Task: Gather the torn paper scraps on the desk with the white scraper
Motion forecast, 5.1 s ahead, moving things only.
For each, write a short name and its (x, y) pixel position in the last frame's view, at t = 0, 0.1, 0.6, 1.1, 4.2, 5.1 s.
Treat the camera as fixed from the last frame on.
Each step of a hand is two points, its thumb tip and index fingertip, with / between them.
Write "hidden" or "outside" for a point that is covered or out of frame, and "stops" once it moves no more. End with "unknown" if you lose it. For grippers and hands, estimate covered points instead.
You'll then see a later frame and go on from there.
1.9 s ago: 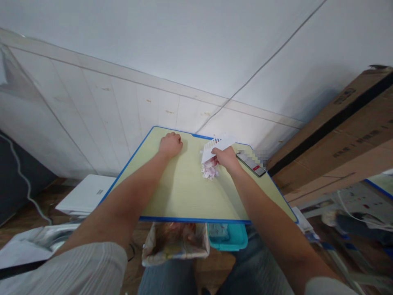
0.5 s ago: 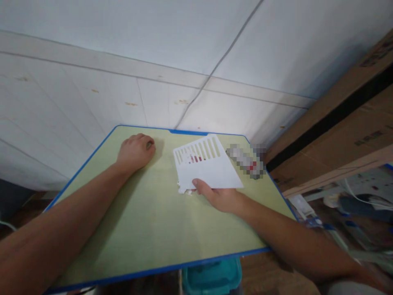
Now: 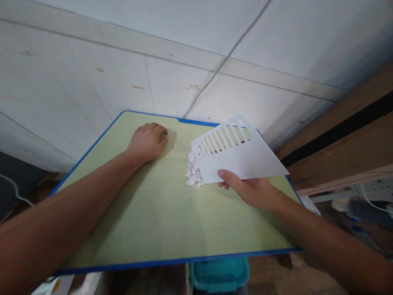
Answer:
white slotted plastic scraper: (236, 154) (241, 160) (239, 161) (230, 163) (232, 162) (221, 189)
left hand: (163, 139)/(166, 137) (163, 139)/(168, 137) (166, 140)/(170, 136) (168, 138)/(173, 135) (170, 140)/(175, 137) (169, 139)/(178, 136)
right hand: (217, 174)/(219, 186) (220, 178)/(223, 190) (216, 178)/(222, 193) (211, 184)/(217, 193) (207, 185)/(214, 196) (213, 222)/(224, 231)

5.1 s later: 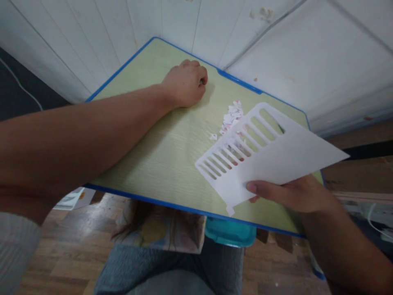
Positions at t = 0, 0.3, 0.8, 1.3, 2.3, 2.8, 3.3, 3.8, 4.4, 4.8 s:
white slotted plastic scraper: (261, 157) (266, 159) (296, 126) (300, 123) (283, 138) (268, 157) (299, 122) (314, 118) (289, 129) (305, 143)
left hand: (202, 90)/(211, 90) (198, 87)/(204, 86) (202, 88)/(207, 88) (200, 88)/(205, 88) (207, 89)/(208, 89) (206, 92)/(210, 87) (202, 89)/(206, 88) (201, 88)/(204, 88) (202, 90)/(209, 87) (200, 85)/(201, 85)
right hand: (242, 186)/(251, 199) (247, 192)/(254, 203) (250, 143)/(253, 161) (251, 140)/(248, 158) (243, 162)/(252, 176) (246, 191)/(254, 201) (255, 137)/(258, 155) (267, 134)/(273, 151) (252, 150)/(261, 164) (267, 153)/(263, 169)

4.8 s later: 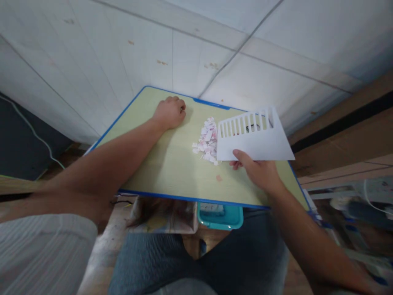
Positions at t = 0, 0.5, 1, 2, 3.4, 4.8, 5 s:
white slotted plastic scraper: (253, 138) (272, 164) (277, 177) (273, 176) (243, 173) (248, 156) (244, 161)
left hand: (182, 111)/(183, 110) (178, 108)/(180, 109) (183, 110)/(182, 109) (183, 112)/(184, 111) (184, 112)/(186, 111) (187, 112)/(187, 111) (191, 116)/(190, 109)
right hand: (231, 149)/(234, 162) (248, 168)/(247, 183) (253, 180)/(255, 194) (251, 181)/(252, 193) (218, 182)/(220, 200) (225, 164)/(223, 181) (222, 170)/(222, 188)

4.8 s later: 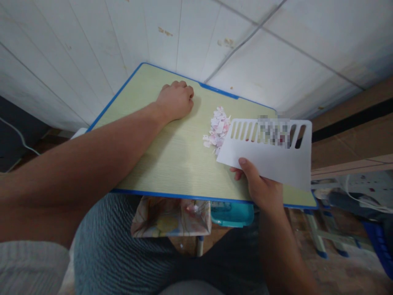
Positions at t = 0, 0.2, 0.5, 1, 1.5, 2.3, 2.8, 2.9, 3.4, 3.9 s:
white slotted plastic scraper: (268, 152) (265, 157) (269, 158) (267, 162) (277, 163) (279, 170) (267, 176) (266, 179) (286, 157) (274, 154)
right hand: (241, 159)/(237, 177) (238, 166)/(237, 185) (242, 166)/(239, 185) (237, 171)/(236, 188) (247, 171)/(246, 181) (244, 176)/(247, 175) (235, 187)/(237, 203) (233, 190)/(234, 206) (257, 163)/(255, 173) (248, 163)/(247, 173)

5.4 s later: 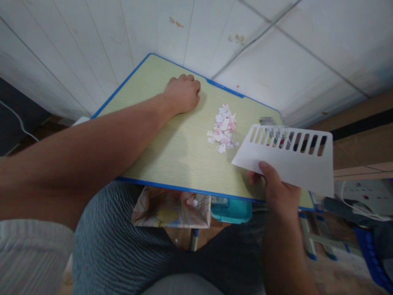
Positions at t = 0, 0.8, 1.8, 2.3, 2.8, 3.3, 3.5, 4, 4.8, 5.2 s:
white slotted plastic scraper: (287, 155) (284, 155) (295, 161) (289, 158) (275, 146) (285, 169) (285, 174) (284, 169) (280, 160) (273, 162)
left hand: (201, 99)/(201, 92) (198, 96)/(201, 93) (196, 94)/(197, 93) (193, 93)/(193, 93) (167, 112)/(162, 103) (159, 118)/(155, 110) (158, 118)/(154, 111) (159, 116)/(156, 109) (173, 118)/(169, 112) (173, 118)/(169, 112)
right hand: (257, 161)/(260, 159) (257, 161)/(260, 160) (265, 164)/(263, 169) (265, 158)/(261, 164) (257, 149)/(253, 152) (263, 171)/(263, 175) (264, 178)/(266, 181) (262, 170)/(265, 174) (256, 162)/(257, 166) (254, 169)/(257, 172)

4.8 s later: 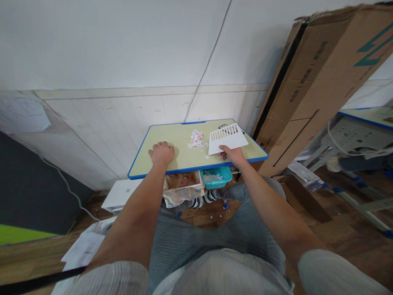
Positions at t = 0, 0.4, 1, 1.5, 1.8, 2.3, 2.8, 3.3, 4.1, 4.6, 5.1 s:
white slotted plastic scraper: (227, 139) (223, 142) (223, 143) (223, 143) (224, 144) (235, 137) (226, 139) (231, 138) (223, 140) stops
right hand: (217, 147)/(220, 148) (217, 150)/(220, 151) (218, 151)/(219, 150) (218, 151)/(220, 151) (218, 151)/(221, 151) (224, 142)/(226, 143) (216, 145)/(220, 147) (220, 144)/(223, 146) (213, 149)/(218, 151) (217, 151)/(220, 148) (219, 150)/(222, 149)

